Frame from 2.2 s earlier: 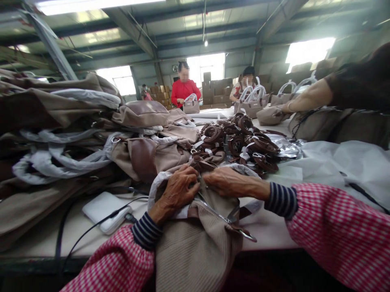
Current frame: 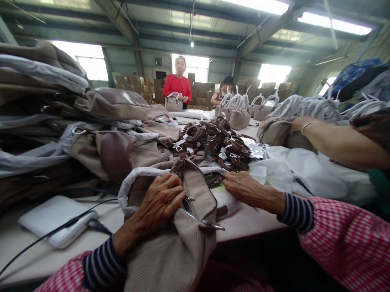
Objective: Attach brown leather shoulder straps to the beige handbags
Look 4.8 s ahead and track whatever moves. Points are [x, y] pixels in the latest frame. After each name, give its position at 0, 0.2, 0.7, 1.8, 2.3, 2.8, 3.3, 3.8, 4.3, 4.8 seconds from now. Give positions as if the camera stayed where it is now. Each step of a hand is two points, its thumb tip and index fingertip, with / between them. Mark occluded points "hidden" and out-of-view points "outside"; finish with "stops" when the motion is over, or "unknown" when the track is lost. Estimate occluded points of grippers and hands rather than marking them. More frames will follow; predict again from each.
beige handbag with wrapped handles: [177, 231] [178, 229] [177, 227] [177, 229] [177, 228] [182, 219] [182, 227] [184, 220] [181, 218] [182, 209]
left hand: [185, 194]/[182, 204] [185, 195]/[186, 199] [184, 195]/[186, 197] [185, 198]/[186, 199] [186, 197]/[186, 199] [184, 195]/[189, 196] [184, 194]/[190, 195] [184, 192]/[188, 195] [183, 192]/[183, 198] [180, 169]/[189, 166]
right hand: [231, 186]/[227, 189] [233, 185]/[228, 189] [199, 182]/[202, 188] [197, 188]/[194, 188] [198, 205]/[198, 205] [190, 182]/[190, 184] [198, 196]/[193, 198] [196, 194]/[196, 197] [188, 171]/[184, 172] [188, 168]/[185, 169]

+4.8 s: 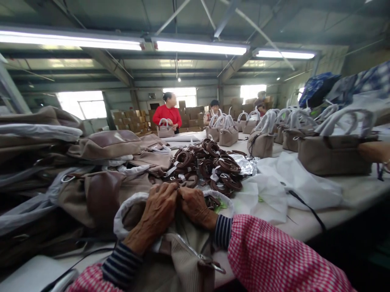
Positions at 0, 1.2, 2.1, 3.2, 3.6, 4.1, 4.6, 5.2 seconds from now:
beige handbag with wrapped handles: [177, 247] [180, 257] [173, 263] [170, 272] stops
coiled brown leather strap: hidden [225, 179] [205, 216] [206, 219] stops
left hand: [171, 199]/[180, 195] [174, 199]/[180, 196] [176, 210]/[179, 211] stops
right hand: [180, 197]/[178, 198] [231, 189]/[231, 186] [203, 187]/[204, 190] [203, 185]/[200, 186] [203, 183]/[201, 185] [203, 181]/[202, 184] [205, 186]/[200, 189] [208, 187]/[202, 191]

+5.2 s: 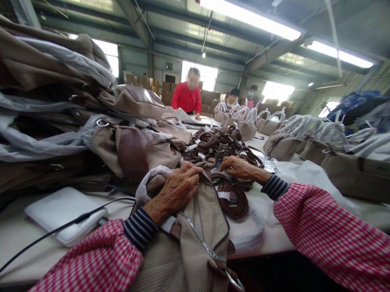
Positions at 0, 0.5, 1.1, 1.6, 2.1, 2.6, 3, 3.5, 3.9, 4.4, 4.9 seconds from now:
right hand: [227, 172]/[220, 174] [226, 172]/[221, 175] [226, 167]/[218, 165] [253, 207]/[250, 205] [234, 173]/[241, 183] [226, 180]/[236, 181] [242, 184]/[249, 189] [226, 186]/[224, 189] [223, 188]/[225, 190] unknown

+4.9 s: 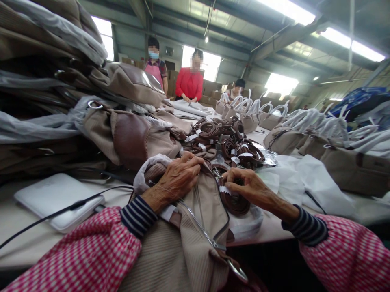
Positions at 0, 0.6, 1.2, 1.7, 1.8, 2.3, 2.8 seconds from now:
coiled brown leather strap: [234, 197] [235, 197] [235, 197] [236, 200] [236, 200] [232, 200] [221, 197]
left hand: [198, 174]/[199, 175] [198, 174]/[199, 175] [197, 173]/[197, 176] [196, 172]/[196, 176] [197, 172]/[196, 176] [193, 165]/[193, 173] [193, 168]/[192, 175]
right hand: [227, 185]/[232, 188] [233, 174]/[237, 180] [237, 174]/[242, 182] [225, 183]/[223, 187] [222, 186]/[222, 189] [224, 179]/[226, 185] [205, 175]/[207, 180]

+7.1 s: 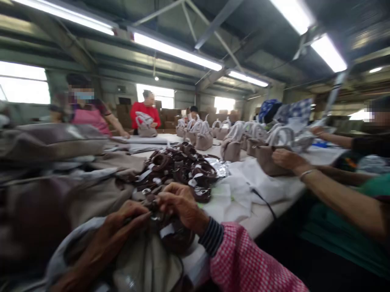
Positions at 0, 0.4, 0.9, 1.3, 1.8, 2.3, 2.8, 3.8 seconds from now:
coiled brown leather strap: [175, 234] [171, 235] [169, 237] [167, 238] [167, 240] [166, 240] [166, 242] [159, 249]
right hand: [157, 195]/[160, 200] [151, 206]/[150, 210] [146, 209]/[147, 215] [143, 210]/[149, 212] [143, 211]/[150, 215] [142, 211]/[149, 212] [142, 213]/[147, 216] [146, 245]/[145, 252]

